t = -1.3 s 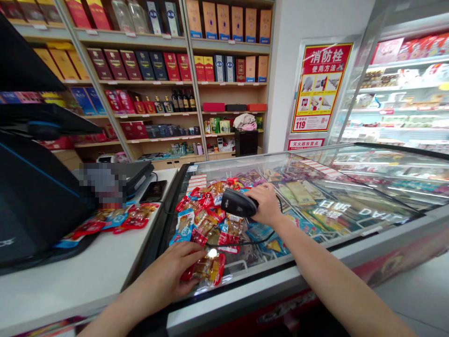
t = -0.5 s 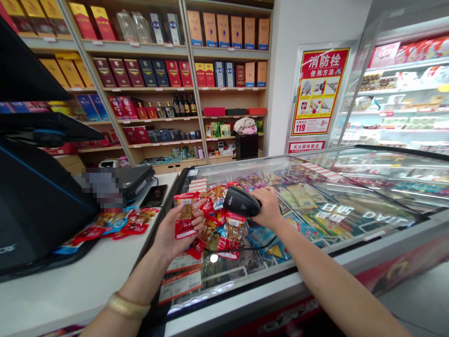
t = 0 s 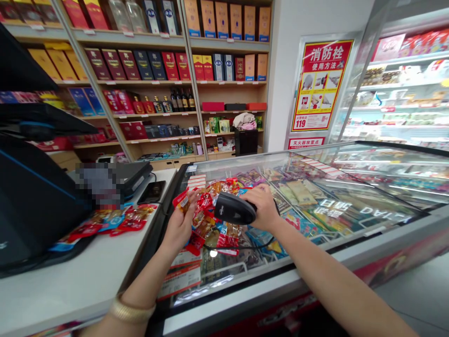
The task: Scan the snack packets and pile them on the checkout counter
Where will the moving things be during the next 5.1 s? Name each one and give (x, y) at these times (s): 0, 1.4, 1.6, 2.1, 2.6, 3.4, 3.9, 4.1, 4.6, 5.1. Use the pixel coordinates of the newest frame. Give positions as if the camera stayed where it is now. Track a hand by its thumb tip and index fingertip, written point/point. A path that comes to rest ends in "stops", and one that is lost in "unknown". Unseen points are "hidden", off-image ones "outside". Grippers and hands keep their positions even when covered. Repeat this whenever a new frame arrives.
black barcode scanner: (235, 209) (240, 202) (240, 202) (239, 202) (238, 202) (239, 200) stops
red snack packet: (185, 199) (97, 207) (104, 211) (98, 216) stops
blue snack packet: (181, 229) (181, 229) (181, 229) (182, 228) (177, 223) (190, 187) (198, 191) (199, 191) (169, 182) (140, 208)
left hand: (197, 202)/(199, 194) (115, 206)/(97, 211) (115, 210)/(100, 213) (187, 225)/(175, 219) (179, 228)/(176, 221) (194, 194)/(194, 191) (197, 202)/(197, 196) (197, 202)/(196, 197) (163, 197)/(167, 187) (147, 214)/(137, 208)
right hand: (238, 210)/(238, 206) (245, 209)/(240, 201) stops

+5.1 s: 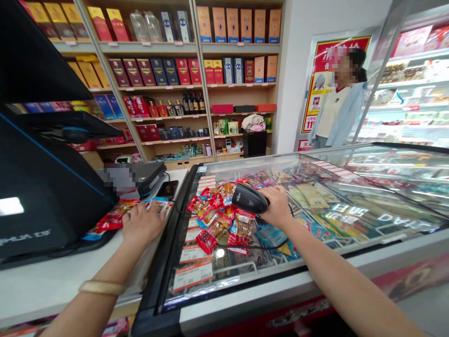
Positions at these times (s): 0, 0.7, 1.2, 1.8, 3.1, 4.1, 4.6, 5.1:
black barcode scanner: (250, 198) (249, 199) (250, 197) (246, 207) (249, 202) stops
red snack packet: (213, 233) (215, 229) (191, 201) (204, 200) (142, 202) (145, 210) stops
red snack packet: hidden hidden hidden hidden (198, 206) (201, 206) (188, 198) (179, 192)
left hand: (163, 210)/(154, 205) (213, 242)/(213, 215) (206, 204)/(212, 192) (215, 197)/(210, 181) (166, 202)/(138, 197) (194, 218)/(202, 203) (194, 199)/(189, 194) (178, 187)/(185, 186)
right hand: (254, 206)/(252, 198) (253, 206)/(251, 199) (252, 204)/(253, 196) (251, 215)/(247, 206) (252, 209)/(250, 201) stops

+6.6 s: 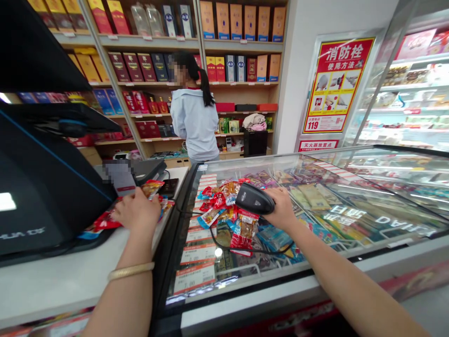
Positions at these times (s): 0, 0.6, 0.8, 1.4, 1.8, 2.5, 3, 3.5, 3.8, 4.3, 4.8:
black barcode scanner: (255, 198) (255, 198) (254, 198) (254, 199) (254, 199) (248, 209) (249, 209) (251, 205) (252, 201) (255, 197) (255, 197)
red snack packet: (149, 190) (154, 203) (154, 203) (154, 203) (154, 203) (154, 203) (154, 203) (154, 203) hidden hidden hidden
blue snack packet: (210, 216) (210, 214) (213, 213) (208, 205) (199, 190) (207, 197) (207, 200) (148, 182) (151, 184) (129, 210) (129, 210)
left hand: (160, 194)/(148, 192) (215, 214)/(208, 206) (213, 220)/(214, 207) (198, 204)/(203, 204) (199, 197)/(196, 190) (212, 194)/(211, 195) (212, 195)/(211, 197) (142, 195)/(143, 192) (152, 196)/(149, 191) (232, 196)/(221, 183) (224, 197)/(220, 183)

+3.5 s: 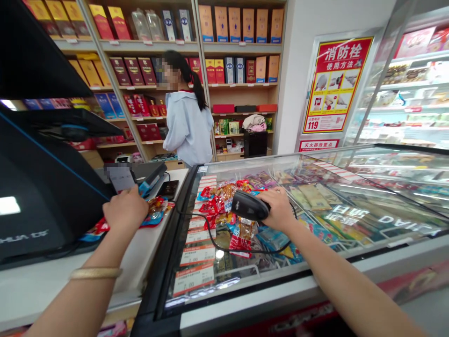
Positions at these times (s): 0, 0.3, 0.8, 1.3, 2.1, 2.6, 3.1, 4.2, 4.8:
black barcode scanner: (250, 206) (251, 203) (254, 198) (254, 198) (254, 198) (252, 198) (256, 198) stops
blue snack packet: (148, 184) (151, 187) (130, 212) (130, 212) (130, 212) (130, 212) (130, 212) hidden hidden
clear orange snack packet: (225, 193) (225, 193) (226, 192) (220, 191) (217, 193) (220, 192) hidden (125, 211) (125, 211)
left hand: (143, 197)/(144, 195) (153, 198)/(150, 193) (232, 197)/(220, 185) (224, 199)/(219, 184) (212, 188)/(221, 188) (216, 189)/(221, 190) unknown
right hand: (256, 211)/(252, 205) (257, 208)/(254, 200) (257, 204)/(257, 198) (256, 205)/(257, 197) (256, 207)/(256, 198) (254, 207)/(255, 197) (256, 206)/(257, 198) stops

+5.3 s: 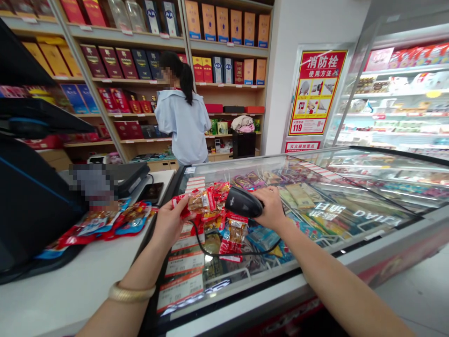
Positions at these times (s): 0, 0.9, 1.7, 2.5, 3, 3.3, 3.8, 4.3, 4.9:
red snack packet: (195, 202) (182, 197) (101, 213) (86, 219) stops
red snack packet: hidden hidden (205, 216) (211, 215) (212, 215) (212, 214) (202, 199) (203, 195) (172, 192)
left hand: (189, 195)/(189, 196) (179, 195)/(180, 194) (96, 211)/(98, 208) (213, 214)/(206, 213) (207, 225)/(216, 206) (211, 218)/(217, 211) (191, 196)/(187, 204) (194, 195)/(189, 203) (171, 195)/(160, 200)

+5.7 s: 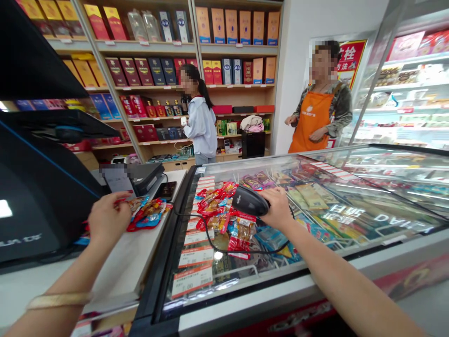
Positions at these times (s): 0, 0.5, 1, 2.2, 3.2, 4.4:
red snack packet: (123, 202) (100, 215) stops
red snack packet: (209, 203) (209, 197) (200, 194) (188, 190) (108, 214) (108, 214)
left hand: (130, 203)/(133, 200) (209, 203)/(206, 198) (203, 192)/(202, 195) (185, 193)/(181, 195) (199, 201)/(194, 198) (209, 198)/(206, 199)

